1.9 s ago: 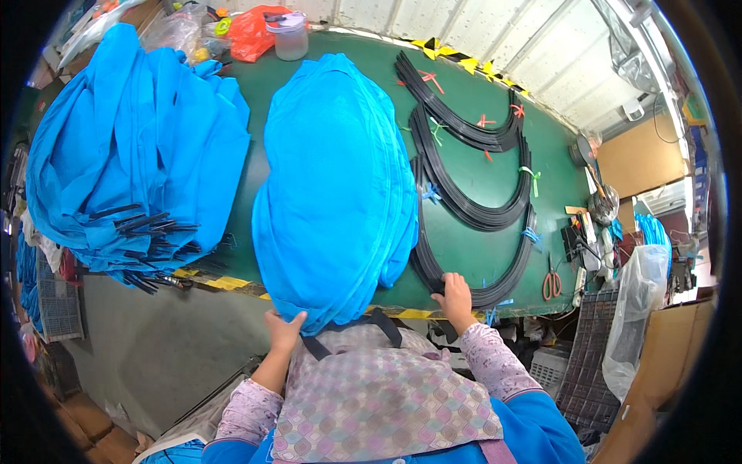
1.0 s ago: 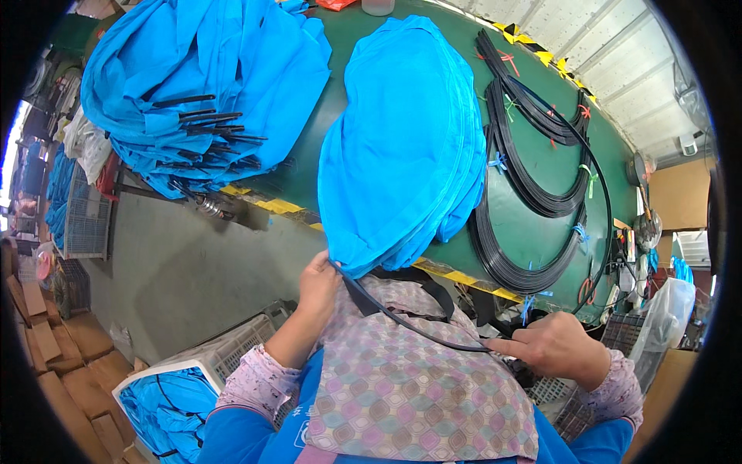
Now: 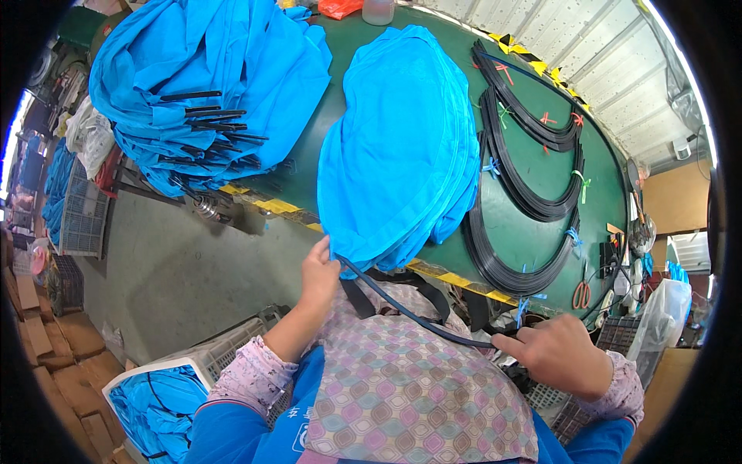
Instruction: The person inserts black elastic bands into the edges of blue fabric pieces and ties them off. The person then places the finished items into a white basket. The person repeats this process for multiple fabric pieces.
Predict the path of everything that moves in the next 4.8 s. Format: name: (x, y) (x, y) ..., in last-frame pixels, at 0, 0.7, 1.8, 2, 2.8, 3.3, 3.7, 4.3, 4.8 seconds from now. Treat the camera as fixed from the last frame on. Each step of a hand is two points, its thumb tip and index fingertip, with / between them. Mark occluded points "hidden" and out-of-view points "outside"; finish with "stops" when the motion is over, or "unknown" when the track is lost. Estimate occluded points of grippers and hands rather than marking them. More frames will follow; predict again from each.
blue fabric piece: (392, 148) (389, 147) (396, 142) (397, 139) (400, 137) (408, 128) (445, 102) (385, 118) (401, 107)
long black flexible strip: (556, 334) (546, 310) (559, 301) (412, 261) (435, 272) (447, 278) (439, 251) (465, 176) (475, 141)
long black flexible strip: hidden hidden hidden hidden hidden hidden (520, 204) (540, 278) (540, 301)
left hand: (339, 261)/(334, 234) (344, 266)/(327, 232) (360, 257)/(348, 215) (372, 239)/(365, 223) (395, 243)/(379, 257) (452, 228)/(445, 228) (422, 170)/(399, 180) (410, 155)/(409, 165) (427, 134)/(424, 147)
right hand: (526, 355)/(507, 341) (495, 337)/(479, 319) (506, 328)/(485, 307) (430, 277)/(419, 255) (455, 259)/(456, 253) (468, 292)/(471, 283) (498, 192)/(510, 184) (535, 286)/(535, 273) (540, 310)/(540, 298)

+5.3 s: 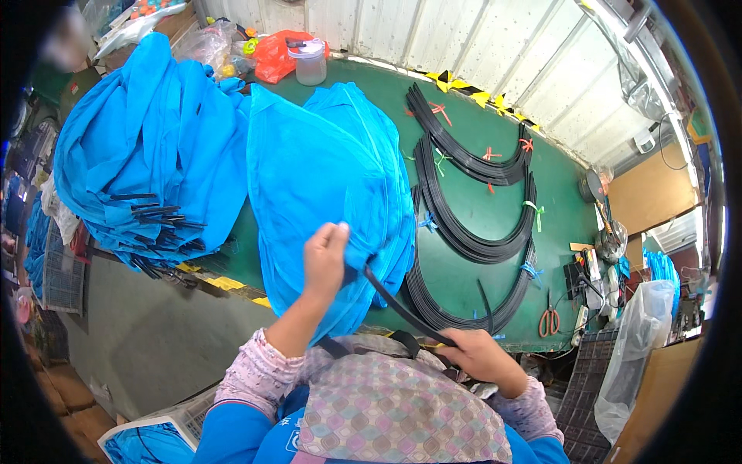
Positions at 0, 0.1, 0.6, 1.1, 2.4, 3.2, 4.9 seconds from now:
blue fabric piece: (313, 197) (314, 217) (301, 238) (331, 211) (325, 201) (341, 201) (279, 258)
long black flexible strip: (441, 339) (443, 330) (424, 322) (403, 330) (434, 216) (401, 189) hidden
long black flexible strip: hidden hidden hidden hidden hidden (433, 188) (412, 303)
left hand: (347, 224)/(341, 249) (400, 290)/(392, 295) (311, 219)/(300, 241) (283, 198)/(273, 227) (388, 233)/(378, 224) (339, 229)/(324, 225) (375, 297)/(379, 288)
right hand: (437, 354)/(433, 340) (448, 345)/(441, 341) (414, 331)/(422, 331) (412, 346)/(412, 336) (432, 229)/(434, 217) (445, 213)/(443, 196) (416, 309)/(420, 301)

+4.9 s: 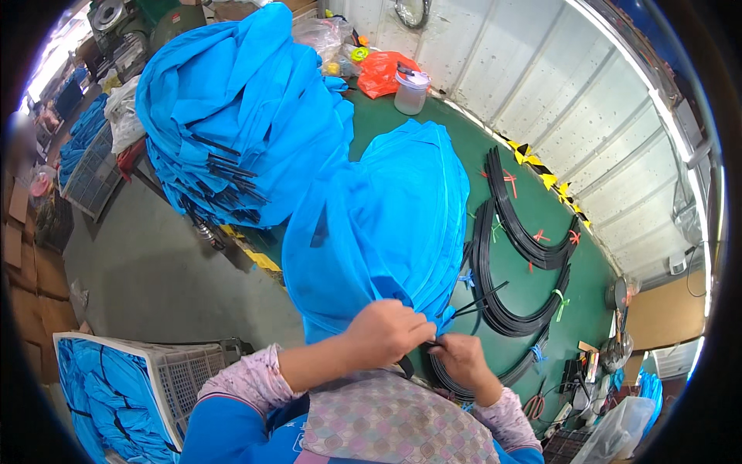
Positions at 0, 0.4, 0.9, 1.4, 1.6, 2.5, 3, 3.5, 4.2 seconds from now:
blue fabric piece: (342, 261) (339, 271) (367, 230) (373, 246) (383, 242) (385, 209) (201, 87) stops
blue fabric piece: (406, 220) (406, 220) (406, 220) (406, 220) (406, 220) (406, 220) (406, 220) (406, 220) (378, 244)
long black flexible strip: (434, 343) (420, 352) (429, 372) hidden hidden hidden hidden hidden hidden
long black flexible strip: hidden hidden hidden hidden hidden hidden hidden (449, 380) (434, 408)
left hand: (410, 327)/(417, 320) (336, 247)/(326, 259) (361, 247)/(343, 269) (302, 269)/(314, 270) (334, 266)/(326, 263) (348, 248)/(341, 233) (137, 133)/(134, 125) (247, 215)/(238, 196) (303, 336)/(311, 315)
right hand: (435, 350)/(442, 344) (405, 354)/(422, 354) (423, 376)/(432, 373) (394, 334)/(409, 311) (362, 305)/(359, 280) (362, 233)/(376, 182) (362, 323)/(367, 289) (424, 374)/(445, 362) (442, 419)/(434, 400)

